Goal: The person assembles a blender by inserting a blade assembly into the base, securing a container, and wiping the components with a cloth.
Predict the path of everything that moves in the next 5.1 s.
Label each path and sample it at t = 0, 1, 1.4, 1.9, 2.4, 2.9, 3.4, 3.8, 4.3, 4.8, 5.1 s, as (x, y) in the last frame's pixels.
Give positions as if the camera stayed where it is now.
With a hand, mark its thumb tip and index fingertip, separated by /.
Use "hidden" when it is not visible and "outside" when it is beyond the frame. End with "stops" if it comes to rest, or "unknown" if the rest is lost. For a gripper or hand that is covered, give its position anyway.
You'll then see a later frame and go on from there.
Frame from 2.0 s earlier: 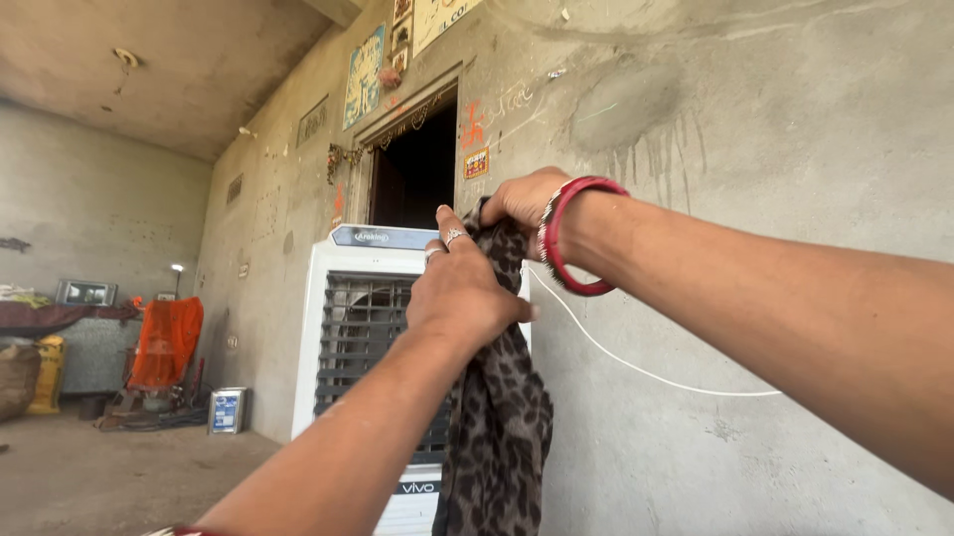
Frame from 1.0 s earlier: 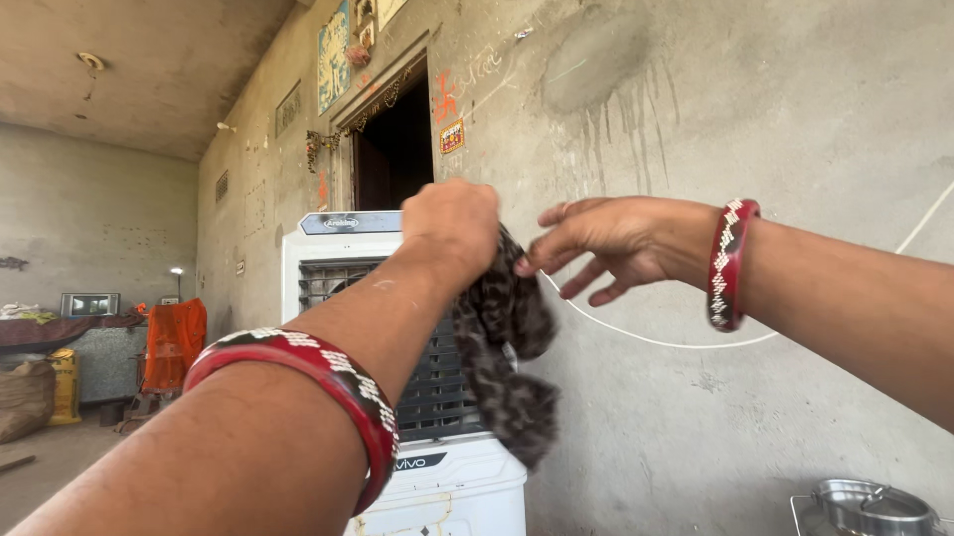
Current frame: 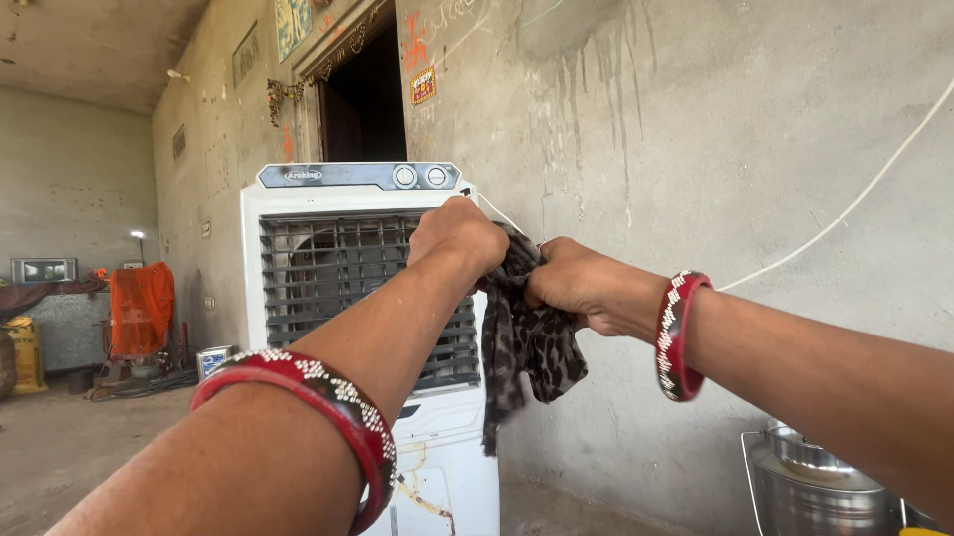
leopard-print cloth: (525, 325) (495, 411) (471, 446) (457, 491) (471, 498) (474, 475) (470, 494) (469, 486) (446, 485) (453, 446) (463, 471)
left hand: (487, 246)/(478, 248) (489, 334)/(481, 327) (459, 373)/(453, 361) (440, 424)/(433, 402) (453, 424)/(450, 406) (448, 424)/(458, 397) (462, 414)/(462, 396) (476, 446)/(457, 411) (440, 455)/(447, 423) (426, 435)/(425, 403) (437, 443)/(446, 413)
right hand: (528, 299)/(521, 293) (489, 383)/(488, 374) (466, 419)/(468, 405) (449, 443)/(453, 435) (464, 433)/(468, 432) (473, 421)/(464, 413) (471, 413)/(469, 409) (485, 384)/(484, 382) (461, 442)/(464, 393) (462, 449)/(454, 420) (454, 469)/(460, 440)

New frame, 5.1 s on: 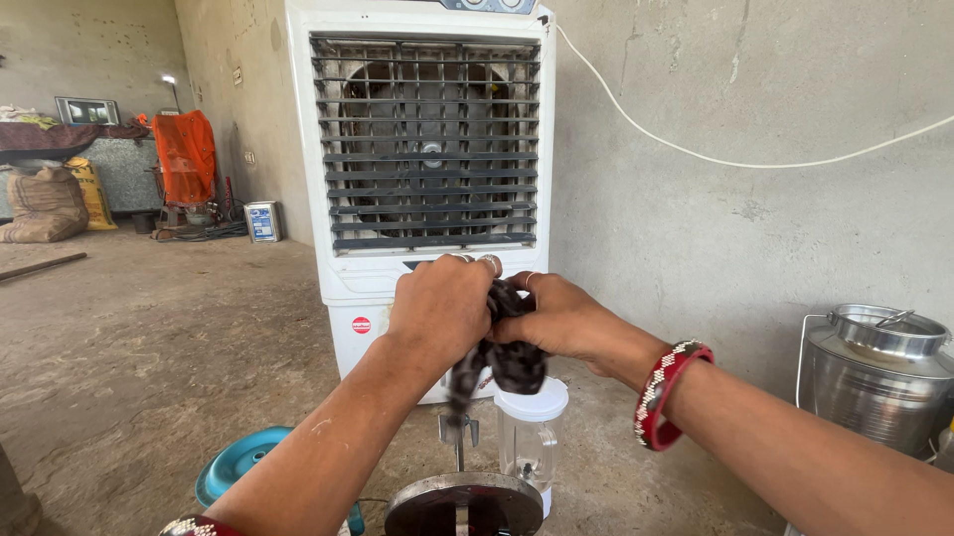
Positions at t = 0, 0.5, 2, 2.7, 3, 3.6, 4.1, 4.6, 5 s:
leopard-print cloth: (504, 339) (509, 328) (512, 358) (511, 521) (504, 534) outside outside (496, 516) (486, 517)
left hand: (475, 308)/(487, 277) (482, 302)/(474, 286) (509, 399)/(499, 380) outside/(477, 503) outside/(459, 494) outside/(463, 501) outside/(480, 523) outside/(486, 535) outside/(473, 524)
right hand: (493, 337)/(502, 307) (514, 316)/(508, 295) (504, 329)/(499, 338) (507, 531)/(513, 501) outside/(511, 518) outside/(497, 519) outside/(499, 518) (512, 525)/(500, 500) (491, 535)/(490, 508)

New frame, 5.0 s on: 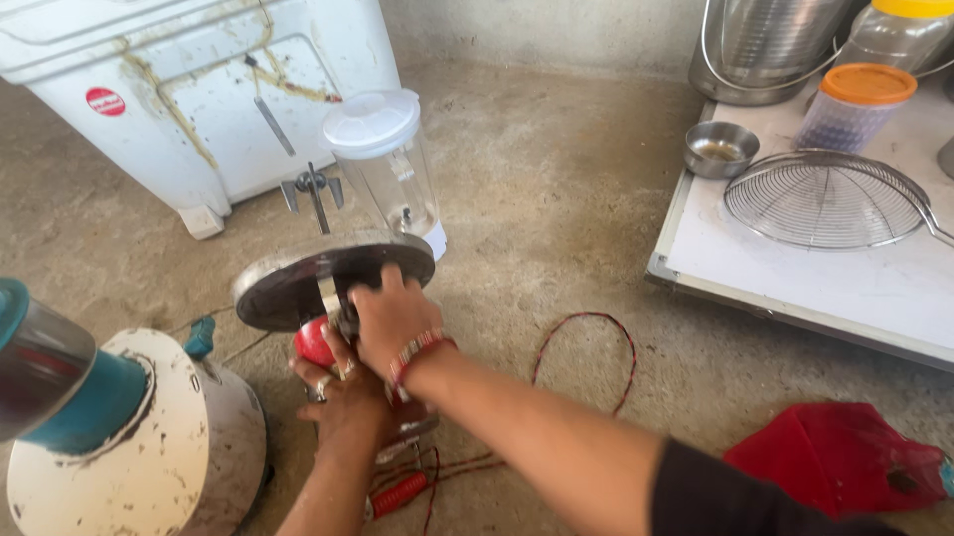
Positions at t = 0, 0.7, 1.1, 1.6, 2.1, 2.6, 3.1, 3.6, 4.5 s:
leopard-print cloth: (352, 313) (313, 306) (310, 307) (327, 270) (339, 296) (374, 349) (373, 297) (361, 339) (361, 343)
right hand: (363, 330)/(356, 301) (323, 299)/(309, 290) (324, 302)/(305, 297) (340, 270)/(354, 244) (364, 303)/(338, 284) (377, 344)/(368, 335) (392, 310)/(373, 280) (381, 340)/(361, 327) (382, 339)/(360, 327)

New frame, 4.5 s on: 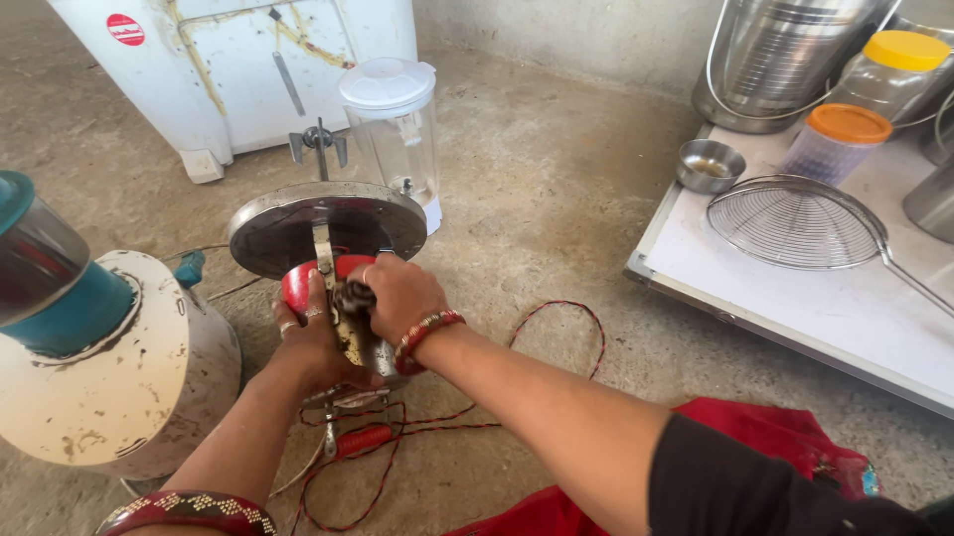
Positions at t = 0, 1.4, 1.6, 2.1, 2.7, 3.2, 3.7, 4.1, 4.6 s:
leopard-print cloth: (353, 298) (379, 336) (388, 348) (427, 336) (433, 330) (399, 261) (409, 290) (329, 271) (352, 251)
left hand: (377, 386)/(303, 275) (386, 378)/(313, 268) (391, 385)/(310, 273) (393, 381)/(310, 277) (397, 351)/(307, 281) (394, 355)/(312, 278) (397, 351)/(309, 283) (387, 340)/(320, 291) (391, 338)/(303, 274)
right hand: (373, 297)/(354, 283) (390, 340)/(382, 321) (404, 365)/(390, 339) (425, 348)/(431, 337) (427, 337)/(444, 334) (396, 268)/(415, 259) (396, 299)/(413, 294) (340, 289)/(333, 259) (371, 272)/(360, 240)

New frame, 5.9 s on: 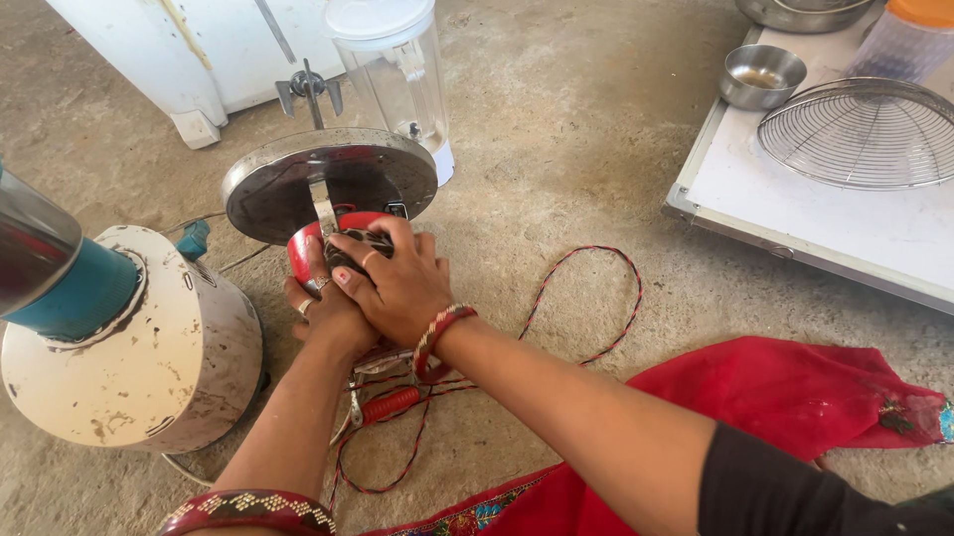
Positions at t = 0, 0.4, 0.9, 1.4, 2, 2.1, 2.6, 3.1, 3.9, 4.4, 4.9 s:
leopard-print cloth: (358, 247) (364, 205) (409, 253) (409, 289) (349, 406) (356, 413) (318, 424) (324, 397) (280, 382) (286, 372) (285, 334)
left hand: (400, 285)/(363, 246) (410, 318)/(295, 252) (406, 321)/(291, 253) (391, 321)/(286, 261) (334, 385)/(346, 379) (335, 387)/(340, 377) (332, 396)/(338, 382) (255, 387)/(266, 381) (309, 378)/(246, 379) (309, 377)/(296, 371) (290, 347)/(240, 332)
right hand: (341, 280)/(340, 246) (352, 217)/(360, 188) (394, 258)/(415, 234) (413, 300)/(422, 260) (383, 423)/(351, 410) (406, 420)/(371, 405) (359, 429)/(325, 409) (334, 398)/(335, 368) (357, 373)/(282, 310) (362, 375)/(286, 316) (313, 352)/(316, 222)

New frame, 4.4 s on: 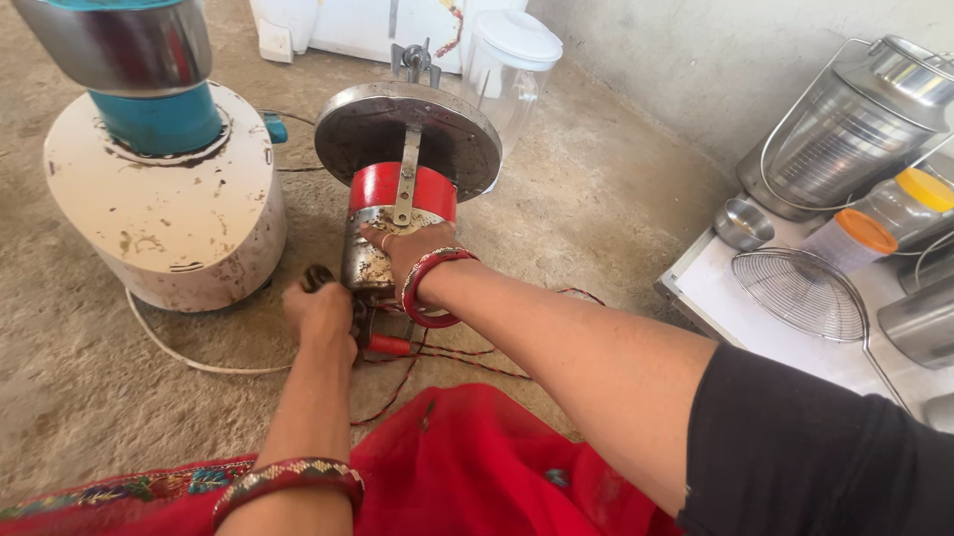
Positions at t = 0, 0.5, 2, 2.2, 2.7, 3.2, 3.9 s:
leopard-print cloth: (317, 280) (366, 240) (377, 207) (390, 169) (390, 175) (394, 215) (370, 162)
left hand: (339, 293)/(322, 285) (364, 253)/(333, 220) (358, 222)/(375, 178) (381, 195)/(394, 156) (368, 201)/(391, 162) (390, 195)/(391, 196) (376, 158)/(358, 147)
right hand: (405, 305)/(362, 230) (384, 265)/(435, 168) (372, 277)/(435, 189) (404, 251)/(438, 180) (404, 244)/(436, 183) (369, 273)/(433, 187) (376, 273)/(437, 186)

